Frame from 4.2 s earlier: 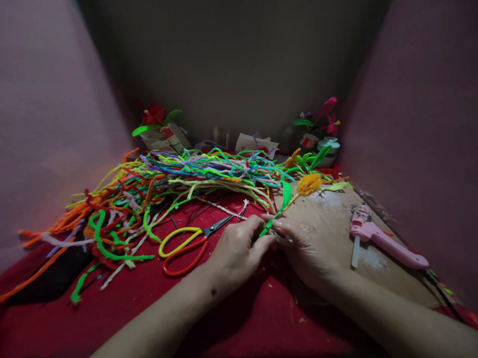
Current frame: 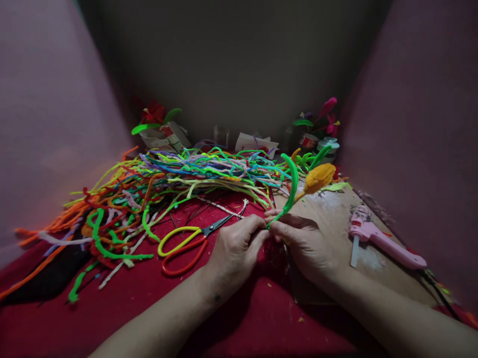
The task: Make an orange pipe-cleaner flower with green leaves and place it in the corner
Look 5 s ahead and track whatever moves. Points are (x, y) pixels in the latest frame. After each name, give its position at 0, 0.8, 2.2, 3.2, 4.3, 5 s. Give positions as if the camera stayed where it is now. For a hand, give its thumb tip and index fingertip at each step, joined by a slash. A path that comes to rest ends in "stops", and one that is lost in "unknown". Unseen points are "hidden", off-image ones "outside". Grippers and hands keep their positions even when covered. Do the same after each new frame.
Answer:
right hand: (270, 224)/(267, 222) (271, 223)/(264, 221) (271, 225)/(272, 240) (269, 226)/(265, 228) (271, 227)/(263, 219) (272, 224)/(267, 219)

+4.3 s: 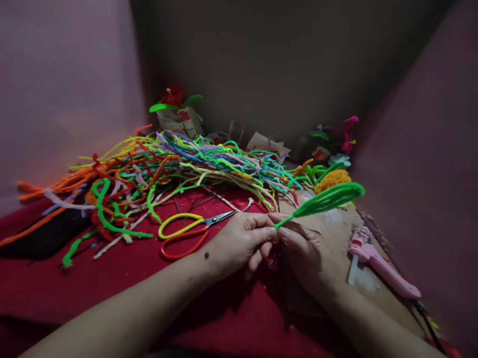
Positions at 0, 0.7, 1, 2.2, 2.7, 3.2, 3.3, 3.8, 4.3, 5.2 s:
orange pipe-cleaner flower with green leaf: (310, 204) (303, 200) (300, 200) (304, 207) (306, 207) (314, 204) (311, 203) (309, 196) (310, 199) (307, 204)
right hand: (280, 230)/(272, 220) (281, 227)/(276, 221) (279, 227)/(277, 231) (281, 226)/(277, 222) (278, 227)/(273, 219) unknown

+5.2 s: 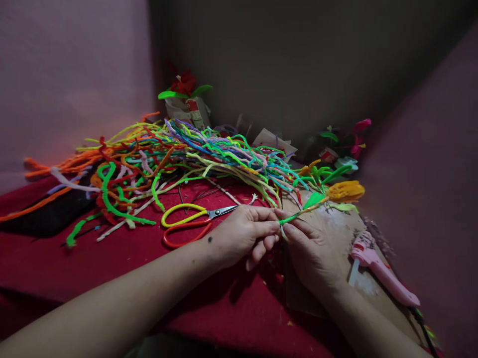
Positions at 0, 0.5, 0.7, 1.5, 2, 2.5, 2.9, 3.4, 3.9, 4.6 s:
orange pipe-cleaner flower with green leaf: (315, 203) (320, 206) (329, 208) (316, 196) (292, 199) (287, 203) (289, 209) (293, 207) (277, 198) (280, 207)
left hand: (284, 225)/(281, 236) (283, 228)/(283, 237) (284, 229)/(283, 242) (285, 229)/(285, 240) (287, 227)/(275, 230) (289, 234)/(271, 240) (288, 244)/(270, 249) (292, 238)/(281, 243) (284, 231)/(267, 236) (286, 231)/(290, 233)
right hand: (284, 226)/(277, 214) (283, 225)/(275, 213) (286, 224)/(280, 220) (287, 227)/(282, 221) (274, 239)/(271, 243) (267, 247)/(265, 253) (266, 256)/(266, 267) (268, 252)/(273, 270) (267, 245)/(256, 255) (270, 252)/(255, 255)

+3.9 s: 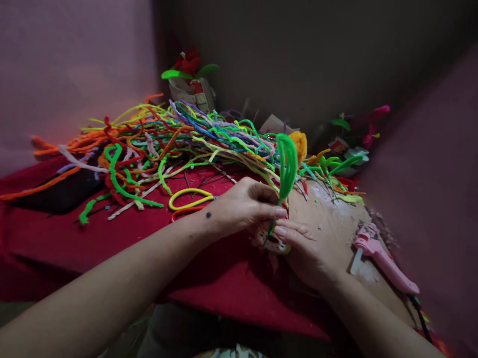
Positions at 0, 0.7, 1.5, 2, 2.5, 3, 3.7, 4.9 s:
orange pipe-cleaner flower with green leaf: (285, 184) (288, 193) (292, 195) (307, 183) (308, 188) (299, 182) (295, 193) (286, 187)
left hand: (293, 216)/(275, 220) (294, 216)/(297, 219) (293, 209)/(294, 205) (297, 222)/(287, 210) (295, 224)/(285, 216) (291, 221)/(284, 222) (293, 218)/(300, 212) (291, 224)/(292, 220)
right hand: (273, 230)/(262, 238) (276, 236)/(261, 238) (276, 233)/(264, 237) (277, 226)/(271, 244) (275, 230)/(263, 235) (275, 232)/(272, 244) (273, 242)/(260, 247) (278, 236)/(256, 244)

